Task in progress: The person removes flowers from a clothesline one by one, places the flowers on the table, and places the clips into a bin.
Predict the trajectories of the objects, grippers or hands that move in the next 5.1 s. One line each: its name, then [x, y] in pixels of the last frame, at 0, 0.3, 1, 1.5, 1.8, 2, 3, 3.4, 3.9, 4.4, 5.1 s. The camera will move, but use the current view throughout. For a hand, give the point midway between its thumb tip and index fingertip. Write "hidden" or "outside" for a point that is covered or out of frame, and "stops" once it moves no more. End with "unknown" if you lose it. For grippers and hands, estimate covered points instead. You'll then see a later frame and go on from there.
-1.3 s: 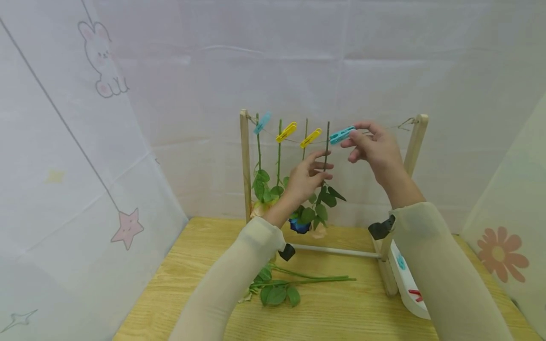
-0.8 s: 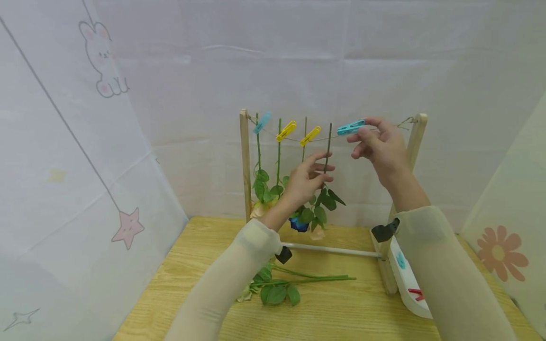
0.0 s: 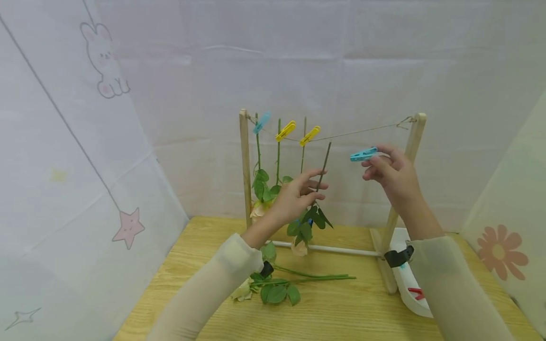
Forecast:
turquoise clothespin: [363, 154] [372, 165] [390, 189] [407, 208] [414, 216] [419, 223] [426, 240] [424, 244] [425, 250] [424, 256] [409, 253]
peach rose with dark stem: [315, 200] [313, 204] [302, 219] [300, 231] [299, 239] [298, 242] [289, 256] [287, 261] [287, 263] [286, 264] [288, 271]
left hand: [316, 182] [316, 190] [311, 208] [311, 226] [312, 236] [312, 240] [304, 256] [304, 260] [303, 264] stops
right hand: [364, 154] [373, 164] [392, 189] [409, 211] [416, 219] [420, 225] [426, 243] [424, 247] stops

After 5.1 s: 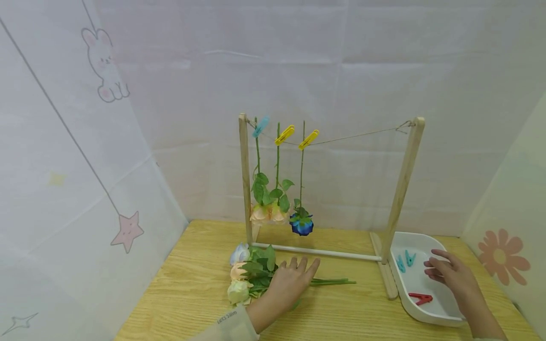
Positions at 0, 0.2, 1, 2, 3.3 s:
left hand: [304, 270] [304, 266] [298, 241] [295, 199] [296, 164]
right hand: [425, 255] [423, 252] [414, 230] [384, 194] [327, 142]

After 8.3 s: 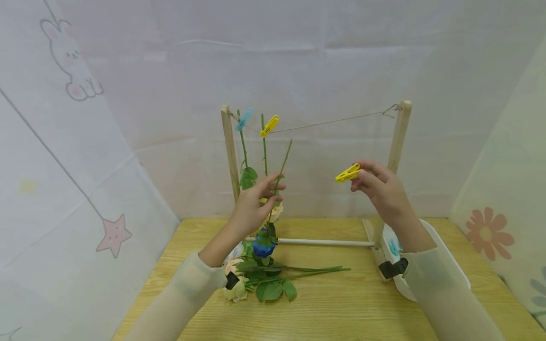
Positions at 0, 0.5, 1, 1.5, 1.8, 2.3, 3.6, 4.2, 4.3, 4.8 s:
blue rose: [274, 200] [265, 206] [259, 210] [261, 225] [269, 236] [276, 247] [279, 248] [279, 247] [279, 247] [279, 256]
yellow clothespin: [348, 173] [371, 187] [390, 198] [406, 208] [421, 210] [433, 217] [431, 232] [430, 233] [431, 233] [408, 254]
left hand: [273, 186] [270, 195] [267, 205] [269, 220] [281, 234] [294, 245] [302, 252] [300, 251] stops
right hand: [349, 170] [373, 184] [392, 197] [409, 207] [424, 210] [435, 217] [431, 233] stops

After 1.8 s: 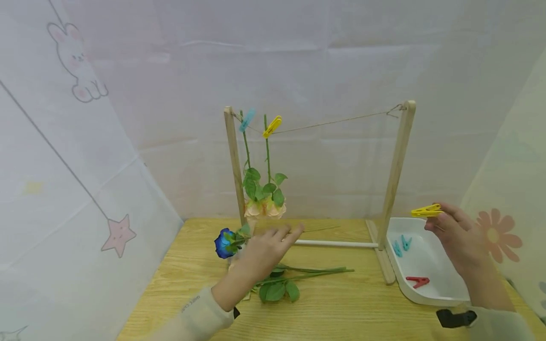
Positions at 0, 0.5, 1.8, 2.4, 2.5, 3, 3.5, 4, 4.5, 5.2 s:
blue rose: [271, 237] [279, 247] [282, 249] [282, 248] [282, 248] [282, 256] stops
yellow clothespin: [426, 211] [438, 218] [436, 233] [435, 234] [436, 234] [412, 255] [412, 255] [412, 255] [412, 255] hidden
left hand: [284, 235] [297, 246] [305, 253] [303, 252] [303, 252] [301, 250] [299, 245] [293, 230] [278, 202] [270, 175]
right hand: [429, 211] [440, 218] [436, 234] [435, 234] [436, 234] [438, 232] [429, 221] [411, 203] [381, 190] [354, 167]

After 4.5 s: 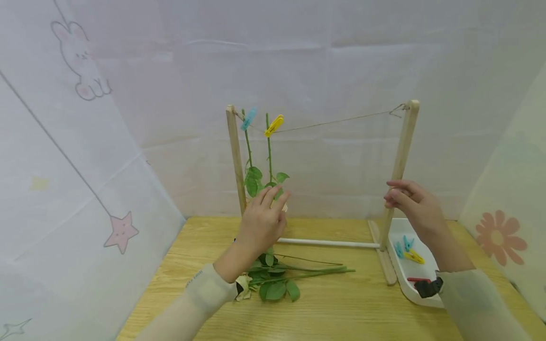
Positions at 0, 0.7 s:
left hand: [279, 201] [271, 174]
right hand: [383, 190] [355, 168]

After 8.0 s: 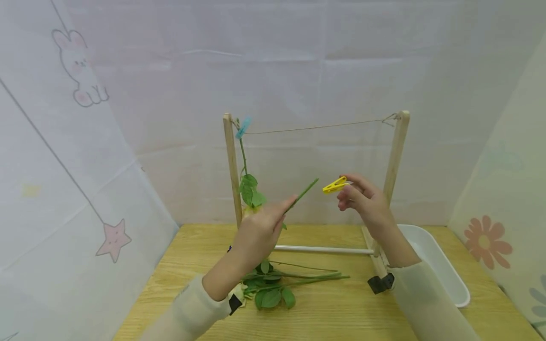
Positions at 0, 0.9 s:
peach rose with green stem: [271, 220] [286, 245]
yellow clothespin: [335, 185] [371, 199]
left hand: [283, 207] [305, 241]
right hand: [334, 183] [371, 199]

